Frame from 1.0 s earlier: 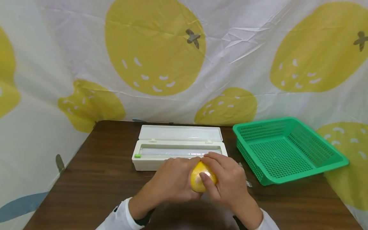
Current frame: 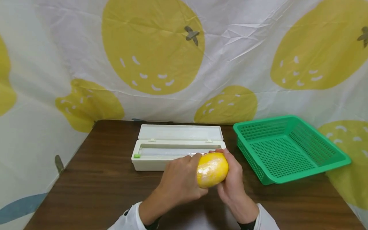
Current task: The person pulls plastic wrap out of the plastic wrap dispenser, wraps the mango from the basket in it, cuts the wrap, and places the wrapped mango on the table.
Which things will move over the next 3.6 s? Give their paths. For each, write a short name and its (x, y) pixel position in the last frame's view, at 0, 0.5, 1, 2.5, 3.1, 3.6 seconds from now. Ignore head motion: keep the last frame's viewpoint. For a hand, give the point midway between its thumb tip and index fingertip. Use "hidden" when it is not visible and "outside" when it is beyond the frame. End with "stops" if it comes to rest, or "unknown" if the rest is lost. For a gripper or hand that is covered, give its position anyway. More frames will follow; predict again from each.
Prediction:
yellow mango in plastic wrap: (206, 171) (205, 168) (210, 164) (206, 158) (197, 180) hidden
left hand: (199, 168) (218, 163) (192, 145) (188, 139) (179, 176) unknown
right hand: (215, 146) (216, 146) (226, 143) (214, 149) (207, 174) unknown

